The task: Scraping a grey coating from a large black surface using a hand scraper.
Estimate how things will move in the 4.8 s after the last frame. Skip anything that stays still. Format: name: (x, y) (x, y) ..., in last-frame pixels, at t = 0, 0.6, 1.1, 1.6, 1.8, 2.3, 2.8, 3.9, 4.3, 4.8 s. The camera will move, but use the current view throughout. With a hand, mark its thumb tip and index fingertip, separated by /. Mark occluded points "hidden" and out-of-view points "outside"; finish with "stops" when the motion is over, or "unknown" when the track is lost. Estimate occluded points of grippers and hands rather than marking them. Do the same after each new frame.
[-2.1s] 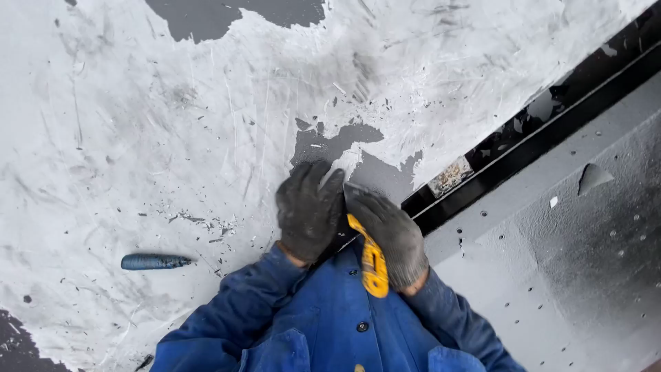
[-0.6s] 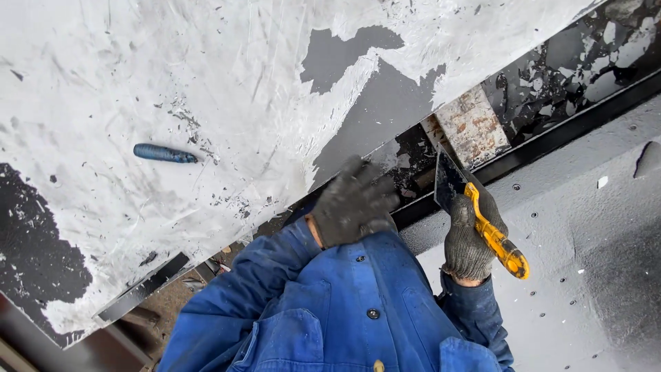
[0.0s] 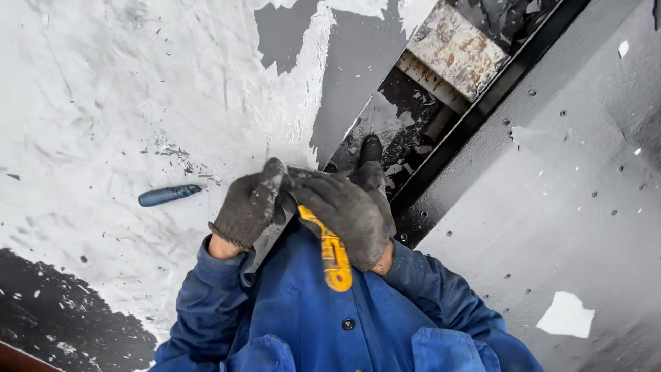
yellow-handled scraper: (320, 227) (299, 224) (309, 229) (309, 230) (332, 205) (327, 235) (321, 244) (328, 236) stops
left hand: (280, 169)/(289, 195) (265, 186)/(274, 193) (305, 191)/(294, 202) (312, 184)/(302, 194) (330, 172)/(322, 178) (319, 206)/(319, 204) (313, 203)/(304, 209) (326, 213)/(321, 200) (326, 187)/(317, 194) (327, 201)/(319, 206)
right hand: (298, 211)/(297, 187) (318, 209)/(306, 192) (317, 198)/(317, 199) (313, 206)/(317, 200) (338, 177)/(340, 184) (331, 212)/(330, 209) (331, 211)/(328, 213) (336, 202)/(332, 208) (338, 195)/(335, 201) (338, 202)/(334, 207)

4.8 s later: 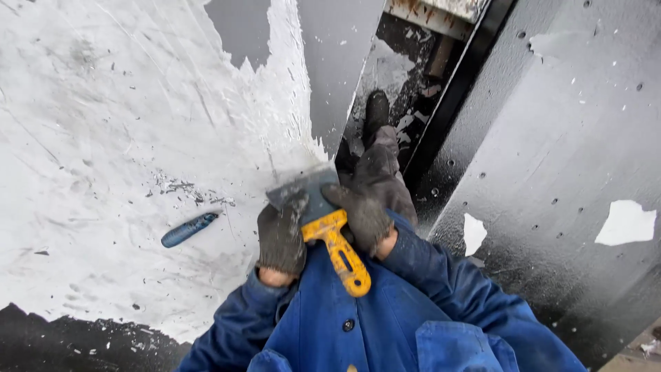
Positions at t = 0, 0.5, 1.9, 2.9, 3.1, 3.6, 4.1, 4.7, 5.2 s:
yellow-handled scraper: (324, 226) (320, 220) (327, 217) (327, 212) (330, 212) (324, 201) (331, 217) (346, 231) (367, 230)
left hand: (309, 197)/(307, 201) (304, 208)/(305, 193) (303, 182)/(304, 185) (303, 179)/(307, 180) (314, 174)/(308, 178) (300, 173)/(298, 175) (313, 180)/(304, 185) (307, 205)/(305, 196) (319, 193)/(322, 194)
right hand: (326, 191)/(328, 194) (325, 185)/(328, 190) (326, 169)/(336, 176) (334, 186)/(332, 184) (337, 173)/(331, 182) (326, 166)/(330, 175) (328, 177)/(330, 189) (342, 190)/(343, 183) (347, 178)/(341, 176)

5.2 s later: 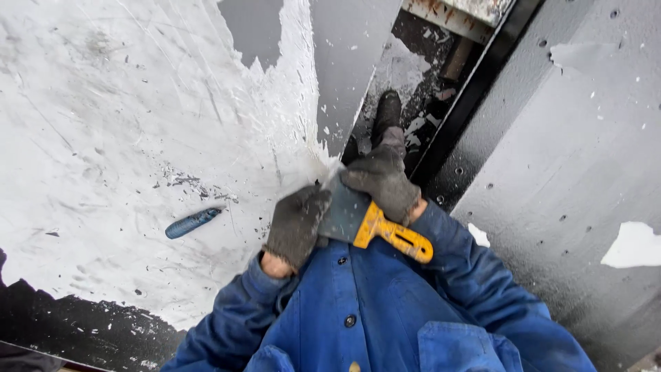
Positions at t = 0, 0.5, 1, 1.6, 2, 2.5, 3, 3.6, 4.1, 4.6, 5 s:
yellow-handled scraper: (368, 224) (369, 213) (348, 230) (343, 216) (344, 188) (352, 177) (354, 163) (358, 137) (354, 158) (367, 128) (356, 151)
left hand: (321, 187)/(324, 187) (321, 182)/(322, 182) (285, 187)/(303, 180) (322, 178)/(331, 179) (323, 153)/(323, 159) (330, 152)/(338, 167) (335, 141)/(341, 155) (350, 128)/(337, 131) (330, 135)/(336, 144) (342, 122)/(345, 121) (333, 134)/(339, 155)
right hand: (349, 172)/(343, 170) (349, 175)/(343, 173) (344, 183)/(344, 175) (340, 161)/(351, 162) (342, 141)/(350, 139) (354, 135)/(360, 134) (364, 128)/(360, 128) (362, 121)/(363, 109) (361, 125)/(359, 121) (354, 72)/(357, 73) (352, 109)/(357, 114)

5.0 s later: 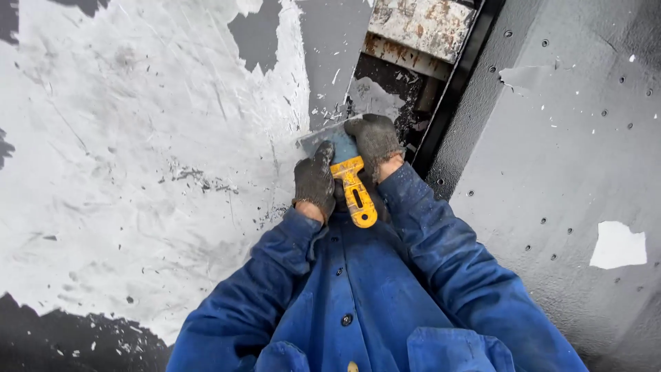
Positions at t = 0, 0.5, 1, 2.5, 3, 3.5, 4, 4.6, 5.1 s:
yellow-handled scraper: (347, 168) (352, 172) (334, 213) (341, 208) (341, 225) (333, 224) (331, 227) (328, 218) (328, 209)
left hand: (326, 150)/(331, 171) (336, 152)/(339, 179) (316, 184)/(319, 204) (344, 224)/(331, 191) (339, 211)/(336, 199) (337, 238)/(320, 197) (317, 215)/(317, 202) (323, 221)/(314, 188) (304, 191)/(315, 190)
right hand: (343, 131)/(348, 136) (357, 139)/(361, 118) (335, 166)/(343, 167) (342, 173)/(344, 169) (340, 182)/(343, 176) (341, 191)/(340, 186) (341, 196)/(335, 188) (331, 185)/(329, 183) (334, 176)/(328, 175)

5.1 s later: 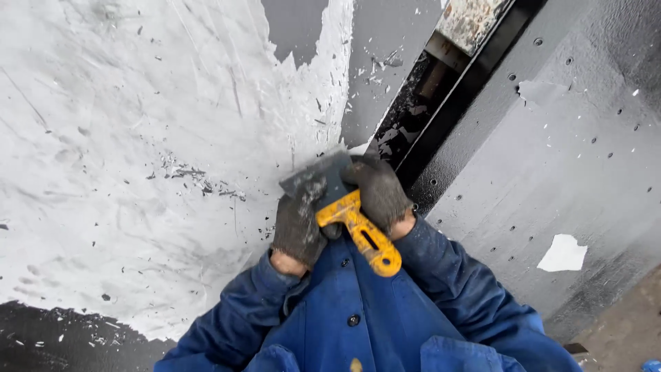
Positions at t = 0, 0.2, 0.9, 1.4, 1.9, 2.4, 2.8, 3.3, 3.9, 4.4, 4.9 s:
yellow-handled scraper: (339, 209) (337, 200) (333, 205) (341, 212) (347, 194) (352, 213) (355, 199) (357, 190) (344, 201) (338, 193) (330, 183)
left hand: (316, 189)/(326, 187) (318, 184)/(327, 174) (318, 190)/(321, 178) (320, 193)/(333, 191) (345, 218)/(330, 180) (352, 216)/(342, 184) (335, 181)/(344, 174) (353, 199)/(344, 168) (351, 216)/(330, 172) (334, 192)/(328, 167) (310, 166)/(321, 158)
right hand: (351, 177)/(340, 173) (353, 168)/(340, 165) (341, 174)/(339, 176) (344, 178)/(345, 178) (359, 184)/(355, 180) (362, 175)/(366, 172) (366, 176)/(361, 168) (364, 169)/(369, 162) (358, 177)/(356, 167) (356, 169)/(357, 161) (347, 159)/(345, 159)

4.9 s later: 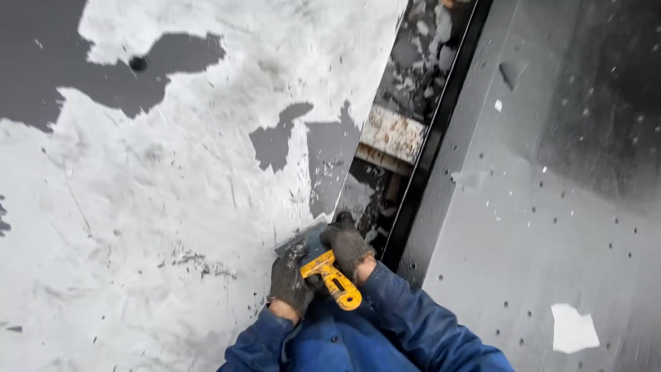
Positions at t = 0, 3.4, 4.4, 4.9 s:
yellow-handled scraper: (318, 265) (322, 257) (315, 258) (303, 253)
right hand: (328, 242)/(328, 242) (325, 259)/(314, 250) (324, 260)/(306, 244) (323, 250)/(312, 243)

